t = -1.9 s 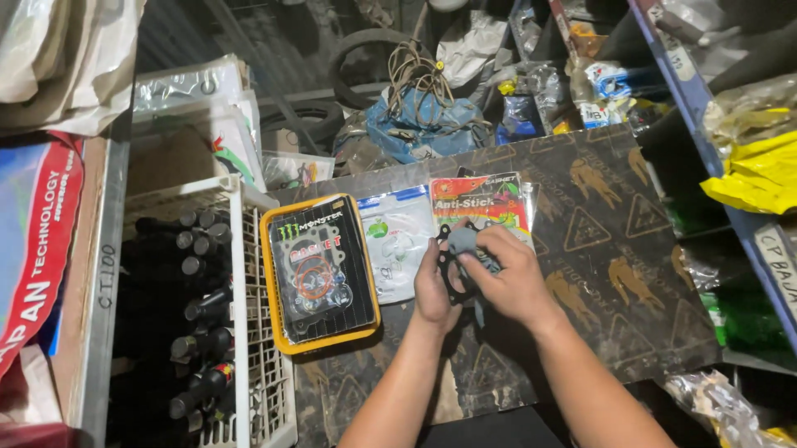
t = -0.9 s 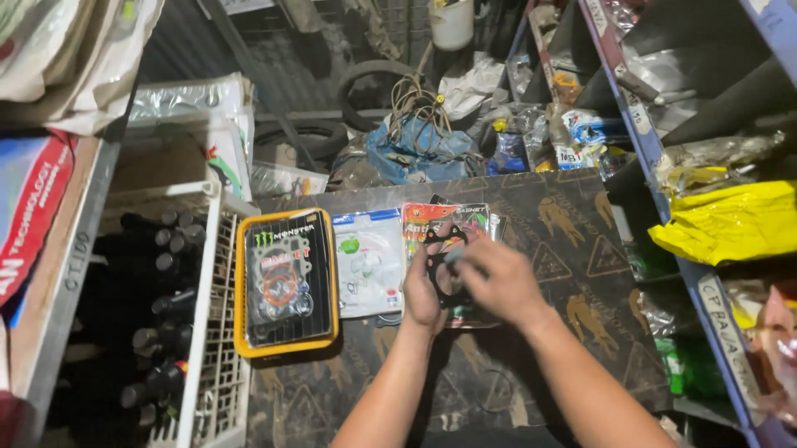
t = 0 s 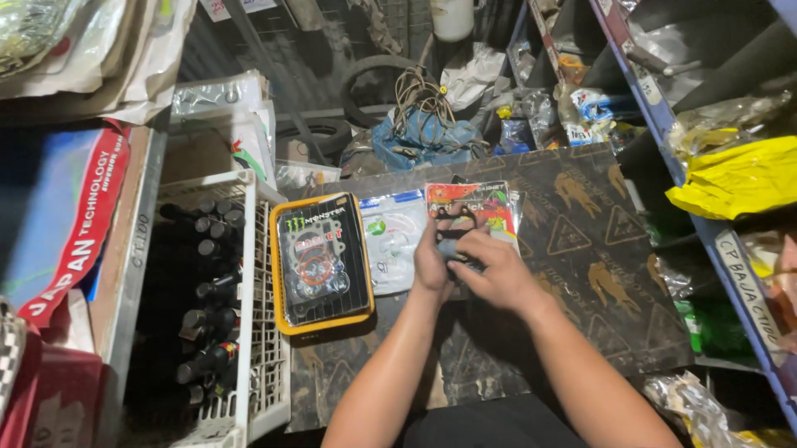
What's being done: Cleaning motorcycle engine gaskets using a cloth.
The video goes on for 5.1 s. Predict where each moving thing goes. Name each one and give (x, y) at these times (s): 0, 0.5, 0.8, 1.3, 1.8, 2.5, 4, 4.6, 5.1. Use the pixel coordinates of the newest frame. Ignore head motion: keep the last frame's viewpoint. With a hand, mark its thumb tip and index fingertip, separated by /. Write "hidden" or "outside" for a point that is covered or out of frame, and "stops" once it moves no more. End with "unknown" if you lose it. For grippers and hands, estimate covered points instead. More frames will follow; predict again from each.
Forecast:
black engine gasket: (453, 246) (473, 250) (483, 254) (482, 243) (479, 250) (476, 253) (473, 237) (463, 242) (466, 242)
blue-grey cloth: (453, 253) (485, 246) (495, 244) (481, 251) (496, 246) (472, 250) (492, 239) (495, 246) (500, 255)
left hand: (428, 212)/(462, 208) (443, 232)/(471, 231) (455, 234)/(484, 233) (458, 222)/(481, 220) (447, 226)/(480, 216) (457, 219)/(476, 224) (448, 212)/(470, 209) (431, 215)/(464, 201) (436, 219)/(468, 204)
right hand: (453, 265)/(454, 252) (484, 253)/(483, 244) (497, 255)/(498, 247) (481, 267)/(483, 258) (496, 252)/(493, 240) (465, 262)/(465, 251) (492, 249)/(494, 245) (496, 250)/(498, 247) (496, 264)/(498, 259)

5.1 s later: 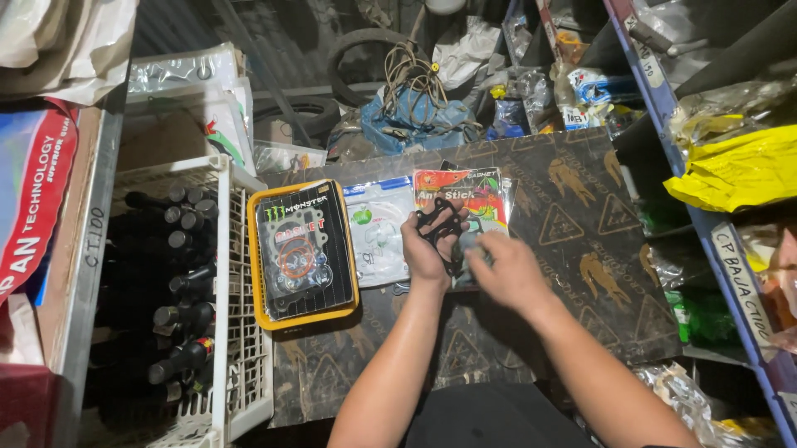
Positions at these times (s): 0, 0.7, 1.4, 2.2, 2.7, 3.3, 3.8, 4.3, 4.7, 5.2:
black engine gasket: (441, 233) (453, 237) (456, 238) (473, 244) (480, 258) (450, 255) stops
blue-grey cloth: (474, 246) (485, 247) (488, 263) (514, 269) (520, 281) (463, 264) (470, 259) (455, 271) (460, 263) (459, 270)
left hand: (411, 209)/(444, 193) (423, 216)/(454, 200) (426, 221)/(455, 202) (440, 222)/(472, 211) (454, 232)/(489, 226) (424, 234)/(456, 223) (418, 240)/(448, 224) stops
right hand: (471, 255)/(473, 251) (481, 254)/(485, 247) (484, 270)/(488, 264) (505, 262)/(514, 255) (525, 273)/(523, 266) (464, 273)/(464, 263) (472, 263)/(474, 257) (459, 281)/(456, 271) (464, 271)/(464, 264) (462, 279)/(461, 271)

